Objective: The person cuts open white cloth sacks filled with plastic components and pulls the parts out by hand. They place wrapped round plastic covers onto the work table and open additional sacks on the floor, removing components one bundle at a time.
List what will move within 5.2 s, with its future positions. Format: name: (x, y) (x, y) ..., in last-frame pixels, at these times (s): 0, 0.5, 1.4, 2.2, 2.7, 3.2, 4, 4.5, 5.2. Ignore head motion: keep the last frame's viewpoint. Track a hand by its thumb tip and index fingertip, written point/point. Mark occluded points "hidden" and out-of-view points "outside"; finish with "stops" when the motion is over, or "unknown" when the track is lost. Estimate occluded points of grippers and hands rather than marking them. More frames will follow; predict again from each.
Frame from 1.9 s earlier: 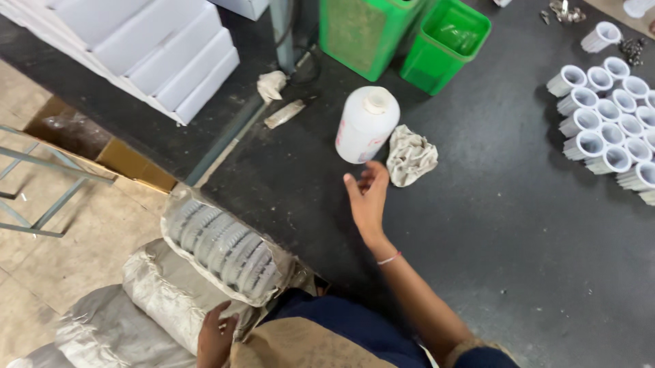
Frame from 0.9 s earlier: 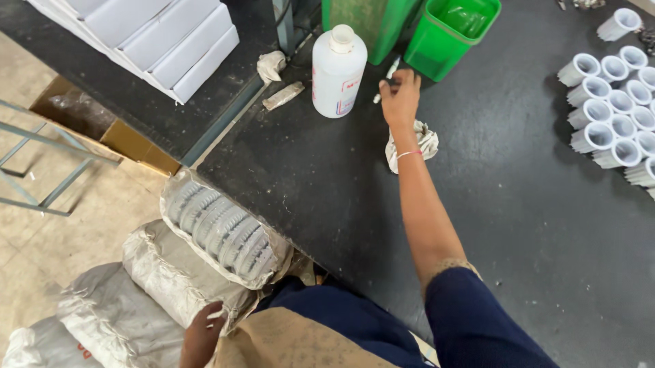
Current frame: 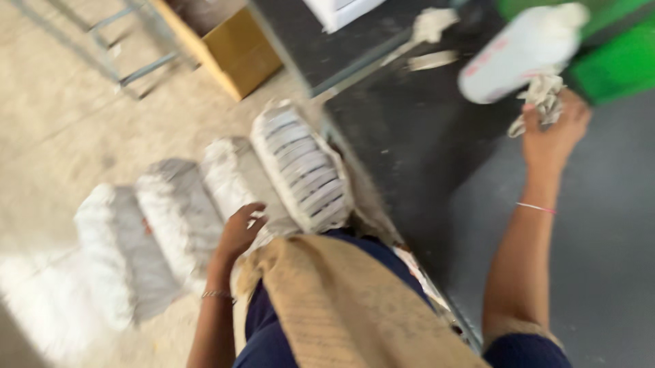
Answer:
crumpled cloth rag: (539, 100) (511, 112) stops
left hand: (265, 217)/(263, 206) (315, 181)/(309, 165) (308, 173)/(311, 173) (316, 189)/(317, 174) (308, 181)/(312, 176) (309, 179)/(313, 169) (313, 227)/(310, 221) (314, 197)/(304, 186) (296, 127)/(279, 107)
right hand: (532, 113)/(558, 95) (356, 218)/(354, 209) (342, 214)/(341, 208) (311, 182)/(317, 183) (307, 179)/(312, 181) (311, 176)/(318, 177) (337, 203)/(343, 204) (331, 219)/(338, 212) (304, 172)/(309, 195)

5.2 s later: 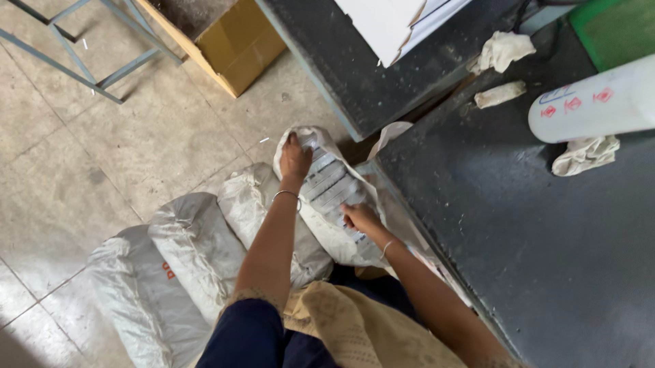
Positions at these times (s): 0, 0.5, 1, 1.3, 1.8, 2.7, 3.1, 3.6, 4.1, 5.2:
open white cloth sack: (330, 196) (330, 196) (332, 200) (330, 197) (330, 200) (333, 199) (333, 199) (336, 200) (332, 198) (344, 207)
wrapped round white cover: hidden hidden hidden hidden hidden hidden hidden hidden (315, 150) (285, 177)
left hand: (315, 143)/(294, 122) (315, 151)/(300, 134) (312, 162)/(297, 141) (319, 162)/(298, 138) (307, 163)/(296, 145) (327, 158)/(307, 142) (311, 167)/(296, 146) (307, 176)/(294, 156) (315, 162)/(307, 141) (279, 189)/(253, 169)
right hand: (330, 195)/(337, 218) (334, 196)/(339, 214) (336, 202)/(342, 222) (338, 205)/(343, 223) (338, 205)/(343, 224) (340, 209)/(347, 227) (345, 207)/(348, 224) (347, 209)/(354, 228) (345, 204)/(352, 222) (351, 224)/(352, 221)

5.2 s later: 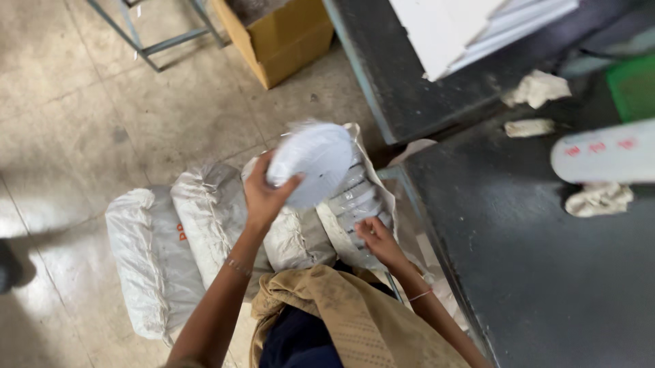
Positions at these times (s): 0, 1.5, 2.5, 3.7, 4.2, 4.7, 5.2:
wrapped round white cover: (312, 164) outside stops
wrapped round white cover: hidden (343, 149) (437, 223) (573, 236) (585, 269) (589, 276) (589, 276)
left hand: (299, 176)/(279, 153) (339, 152)/(335, 124) (420, 225)/(390, 200) (392, 265)/(386, 251) (353, 185)/(342, 171) (342, 172)/(335, 151) (343, 180)/(342, 154)
right hand: (357, 226)/(358, 224) (493, 300)/(495, 299) (482, 219)/(460, 207) (604, 265)/(598, 268) (569, 295)/(568, 292) (480, 287)/(499, 271) (482, 292)/(498, 278)

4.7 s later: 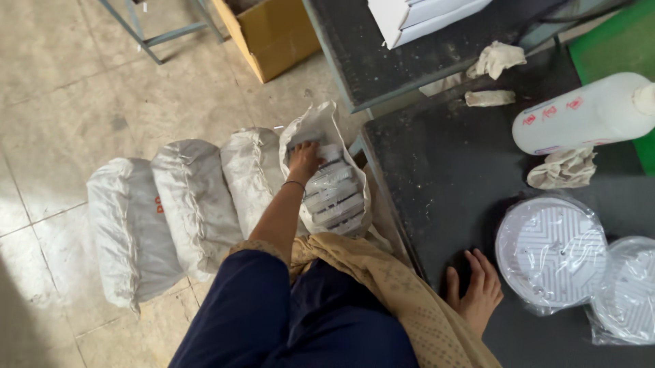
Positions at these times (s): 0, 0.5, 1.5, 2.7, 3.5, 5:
wrapped round white cover: (551, 250) (551, 250) (551, 250) hidden (521, 236) (530, 196)
wrapped round white cover: (323, 156) (323, 158) (297, 153) (511, 247) (610, 268) (594, 243)
left hand: (327, 160)/(320, 139) (327, 169)/(327, 142) (284, 169)/(269, 142) (470, 221)/(464, 193) (467, 255)/(512, 258) (259, 284)/(255, 271)
right hand: (451, 270)/(470, 253) (452, 275)/(468, 260) (442, 264)/(458, 250) (561, 290)/(572, 272) (640, 318)/(633, 312) (356, 288)/(350, 280)

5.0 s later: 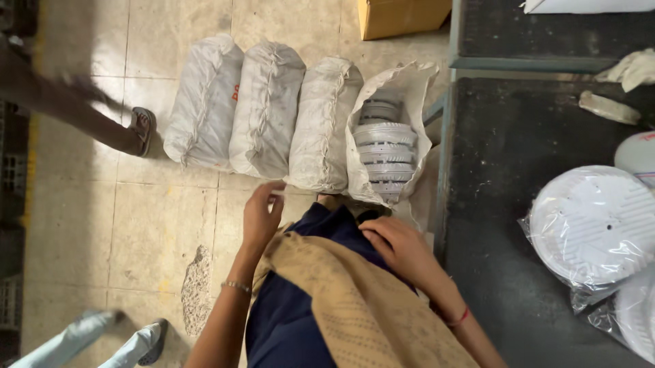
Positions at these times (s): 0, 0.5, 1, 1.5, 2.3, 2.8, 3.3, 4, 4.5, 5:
wrapped round white cover: (385, 134) (385, 134) (385, 134) (385, 134) (382, 138) (385, 141) (384, 144) (373, 144) (388, 148) (391, 154)
left hand: (281, 196)/(283, 183) (275, 199)/(278, 189) (201, 200)/(203, 191) (208, 210)/(211, 201) (223, 216)/(224, 207) (218, 195)/(219, 186) (202, 193)/(203, 185) (364, 178)/(347, 188) (336, 187)/(331, 195) (333, 190)/(325, 196)
right hand: (366, 235)/(364, 226) (351, 223)/(350, 214) (268, 232)/(272, 221) (264, 225)/(270, 216) (398, 122)/(394, 129) (398, 142)/(404, 148) (380, 154)/(374, 137) (362, 161)/(368, 137) (358, 155)/(368, 133) (370, 159)/(375, 143)

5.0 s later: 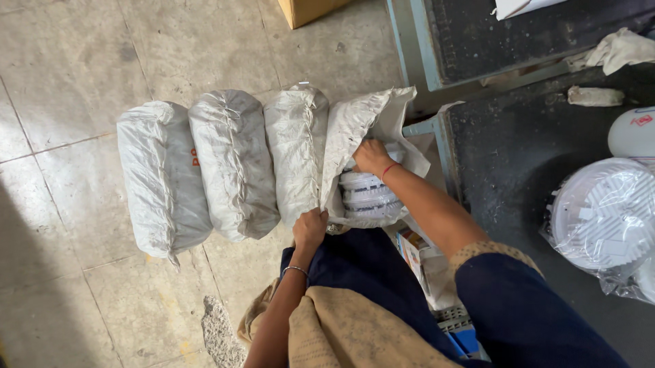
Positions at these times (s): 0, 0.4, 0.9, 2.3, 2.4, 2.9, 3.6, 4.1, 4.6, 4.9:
open white cloth sack: (370, 162) (371, 162) (327, 155) (369, 158) (369, 158) (371, 157) (343, 121) (355, 155) (366, 153) (371, 156)
wrapped round white cover: (374, 159) (368, 156) (408, 187) (628, 218) stops
wrapped round white cover: (364, 182) (364, 182) hidden (360, 169) (363, 162) (361, 166) (430, 199) outside outside hidden
left hand: (326, 210)/(321, 217) (326, 209)/(320, 215) (310, 195)/(303, 202) (324, 205)/(318, 211) (324, 207)/(319, 213) (325, 209)/(318, 216) (309, 198)/(304, 199) (313, 189)/(303, 196) (320, 194)/(312, 199) (326, 205)/(313, 211)
right hand: (353, 168)/(352, 150) (379, 162)/(373, 149) (437, 198)/(448, 182) (359, 180)/(356, 152) (357, 170)/(358, 147) (362, 157)/(351, 146) (457, 224)/(486, 189) outside (585, 292)/(589, 265) (370, 180)/(364, 170)

